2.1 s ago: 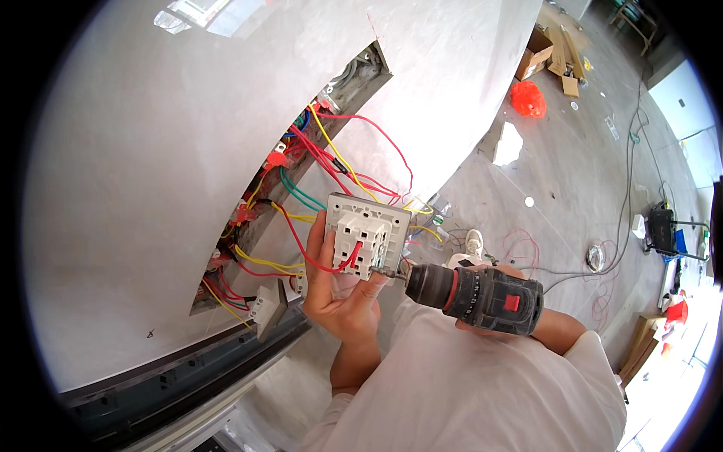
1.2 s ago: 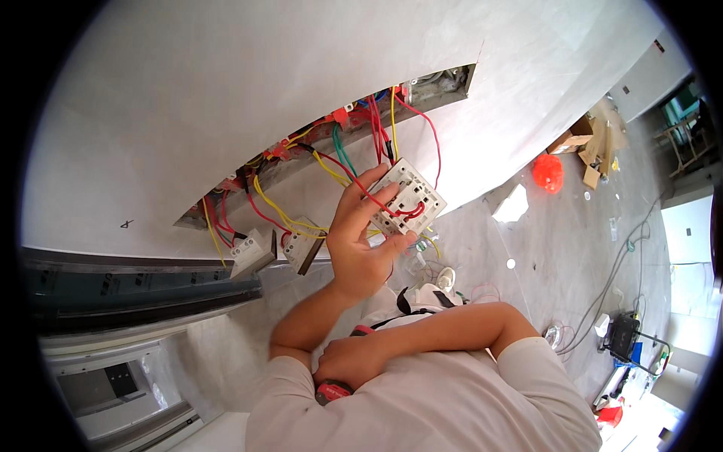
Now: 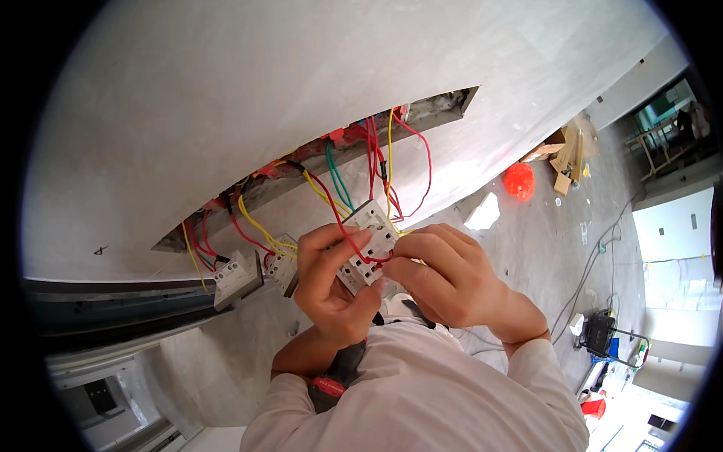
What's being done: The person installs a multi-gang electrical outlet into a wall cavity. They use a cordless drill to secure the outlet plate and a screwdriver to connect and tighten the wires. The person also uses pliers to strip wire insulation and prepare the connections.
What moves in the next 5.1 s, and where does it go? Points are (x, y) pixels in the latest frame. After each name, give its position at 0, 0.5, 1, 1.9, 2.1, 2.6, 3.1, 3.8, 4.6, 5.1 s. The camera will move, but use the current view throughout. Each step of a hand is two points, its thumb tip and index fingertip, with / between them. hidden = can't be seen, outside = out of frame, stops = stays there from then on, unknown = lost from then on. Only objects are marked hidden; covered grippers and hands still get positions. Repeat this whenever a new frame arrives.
white outlet module: (366, 246) (362, 250) (370, 260) (375, 265) (366, 261) (363, 248) (372, 246) (378, 248) (411, 240) (398, 233)
black and red cordless drill: (337, 375) (337, 375) (337, 375) (337, 375) (337, 375) (337, 375) (337, 375) (337, 375) (351, 374) (358, 387)
short red wire with looped end: (352, 244) (349, 240) (359, 235) (364, 233) (358, 234) (345, 236) (356, 230) (362, 229) (355, 217) (338, 210)
left hand: (371, 278)/(364, 233) (373, 280)/(360, 237) (378, 283)/(369, 240) (383, 285)/(378, 240) (380, 285)/(373, 239) (369, 279)/(361, 238) (372, 273)/(372, 229) (384, 273)/(380, 229) (390, 232)/(388, 224) (370, 223)/(368, 218)
right hand: (404, 279)/(400, 260) (411, 283)/(410, 270) (405, 274)/(407, 262) (402, 273)/(407, 269) (398, 271)/(400, 266) (408, 277)/(398, 269) (412, 277)/(413, 263) (406, 259)/(404, 244) (378, 359)/(359, 343) (381, 376)/(364, 361)

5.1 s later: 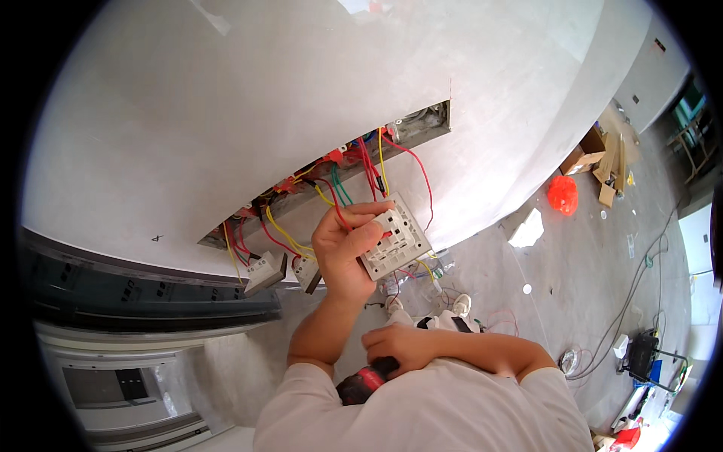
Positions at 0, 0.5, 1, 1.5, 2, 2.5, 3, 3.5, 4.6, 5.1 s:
white outlet module: (393, 237) (398, 232) (404, 232) (403, 231) (400, 233) (393, 238) (390, 238) (390, 238) (375, 268) (367, 245)
black and red cordless drill: (364, 382) (483, 361) (453, 340) (447, 331) (432, 336) (427, 335) (427, 331) (427, 330) (488, 336) (526, 321)
left hand: (367, 228)/(367, 224) (384, 220)/(383, 217) (369, 222)/(376, 218) (366, 219)/(371, 217) (367, 225)/(366, 223) (363, 230)/(359, 228) (361, 231)/(355, 232) (364, 233)/(357, 235) (356, 242)/(391, 239) (350, 295)/(375, 283)
right hand: (390, 377)/(376, 361) (447, 367)/(471, 313) (421, 345)/(424, 314) (414, 340)/(414, 316) (404, 343)/(417, 301) (399, 342)/(408, 304) (400, 341)/(410, 301) (403, 340)/(411, 300) (458, 350)/(464, 329) (500, 341)/(505, 331)

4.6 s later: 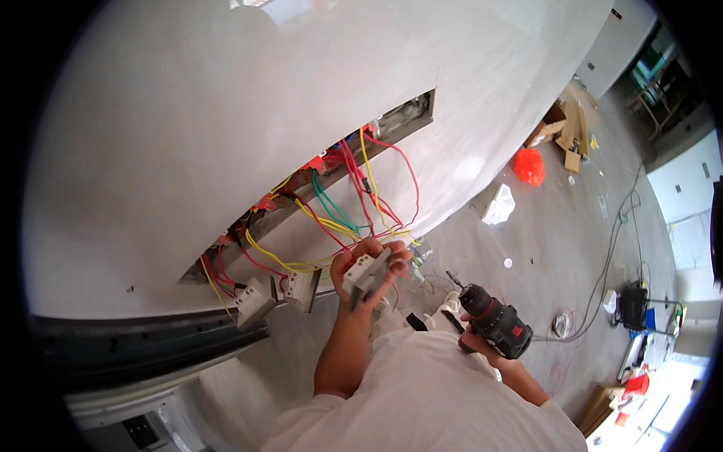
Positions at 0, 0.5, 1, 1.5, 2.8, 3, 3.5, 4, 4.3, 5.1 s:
white outlet module: (367, 277) (352, 255) stops
black and red cordless drill: (495, 322) (523, 296) (490, 291) (456, 273) (457, 274) (457, 274) (457, 274) (457, 274) (457, 274) hidden
green-handled pliers: hidden hidden hidden hidden hidden hidden (465, 325) (505, 273) (527, 210) (407, 200)
pair of long red wires: (361, 192) (361, 192) (361, 192) (361, 192) (361, 192) (361, 192) (361, 192) (361, 192) (361, 192) (370, 215)
left hand: (340, 252)/(376, 243) (341, 305)/(364, 289) (406, 305)/(402, 307) (423, 254)/(418, 258) (451, 308)/(444, 307) (435, 306)/(426, 303) (396, 331)/(388, 324) (403, 293)/(393, 278) (381, 234)/(356, 214) (358, 235)/(357, 213)
right hand: (463, 340)/(465, 318) (498, 321)/(501, 310) (481, 313)/(486, 304) (460, 289)/(463, 276) (488, 341)/(489, 332) (479, 333)/(478, 321) (464, 325)/(464, 317) (497, 274)/(498, 267) (523, 206)/(514, 192) (394, 211)/(391, 188)

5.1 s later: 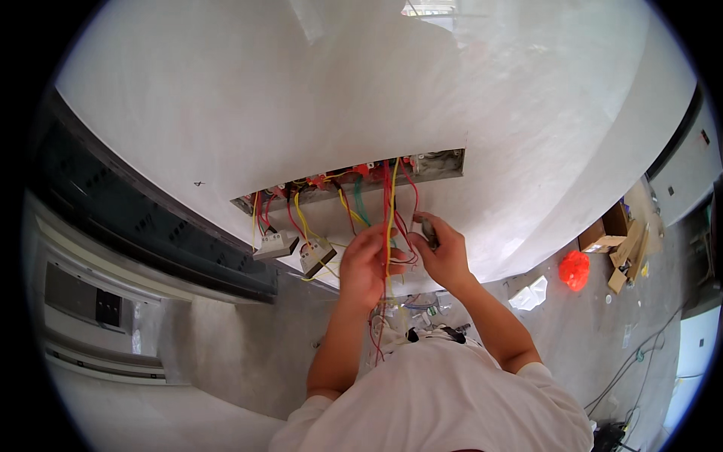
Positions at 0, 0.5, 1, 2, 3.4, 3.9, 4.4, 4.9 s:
green-handled pliers: (429, 233) (463, 220) (489, 240) (448, 288) (414, 260) (411, 242) (415, 235) (407, 227)
pair of long red wires: (386, 220) (413, 232) (374, 233) (392, 237) (389, 228) (388, 217) (390, 203) (383, 212)
left hand: (378, 238)/(387, 223) (413, 239)/(413, 226) (360, 288)/(361, 271) (395, 293)/(390, 274) (384, 269)/(384, 253) (393, 259)/(392, 245) (377, 213)/(385, 208) (370, 187)/(378, 186)
right hand: (415, 236)/(421, 218) (440, 235)/(440, 225) (466, 247)/(467, 239) (439, 305)/(439, 294) (431, 276)/(421, 242) (405, 256)/(409, 253) (405, 251)/(408, 250) (402, 246)/(404, 249)

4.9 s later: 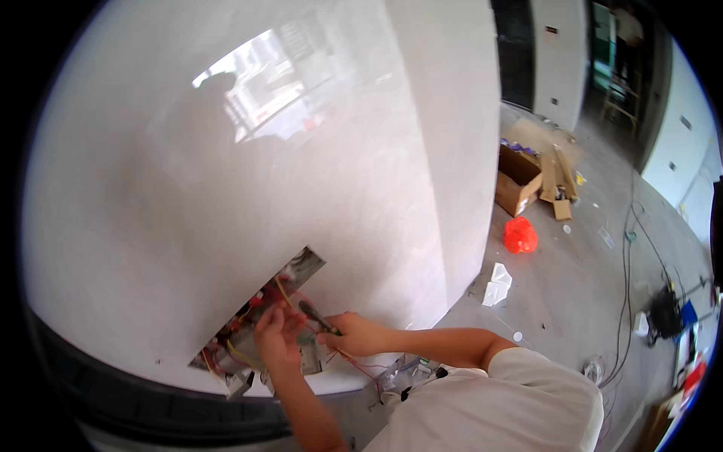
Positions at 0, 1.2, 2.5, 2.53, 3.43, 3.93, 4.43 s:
green-handled pliers: (320, 320) hidden (403, 340) (400, 341) (335, 326) (337, 326) (339, 331)
left hand: (276, 306)/(282, 301) (322, 283)/(321, 280) (313, 351)/(306, 342) (313, 353)/(306, 344) (318, 354)/(314, 339) (318, 353)/(313, 337) (319, 351)/(319, 341)
right hand: (323, 336)/(329, 337) (376, 305)/(378, 307) (389, 364)/(399, 353) (390, 364)/(400, 351) (359, 328)/(333, 315) (362, 321)/(331, 311) (359, 328)/(339, 320)

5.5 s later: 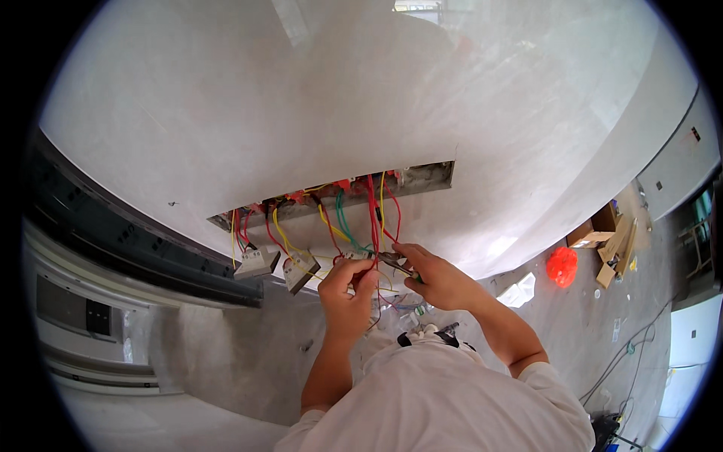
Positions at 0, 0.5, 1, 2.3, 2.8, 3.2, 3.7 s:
green-handled pliers: (399, 264) (396, 274) (397, 274) (414, 273) (369, 293) (363, 298) (361, 301)
left hand: (377, 271)/(370, 265) (373, 277)/(371, 271) (375, 277)/(374, 272) (367, 280)/(368, 270) (363, 282)/(366, 270) (361, 285)/(361, 273) (357, 282)/(350, 277)
right hand: (409, 284)/(397, 250) (413, 287)/(397, 254) (414, 285)/(400, 259) (404, 293)/(400, 273) (381, 282)/(381, 284) (374, 278)/(381, 288) (368, 276)/(376, 287)

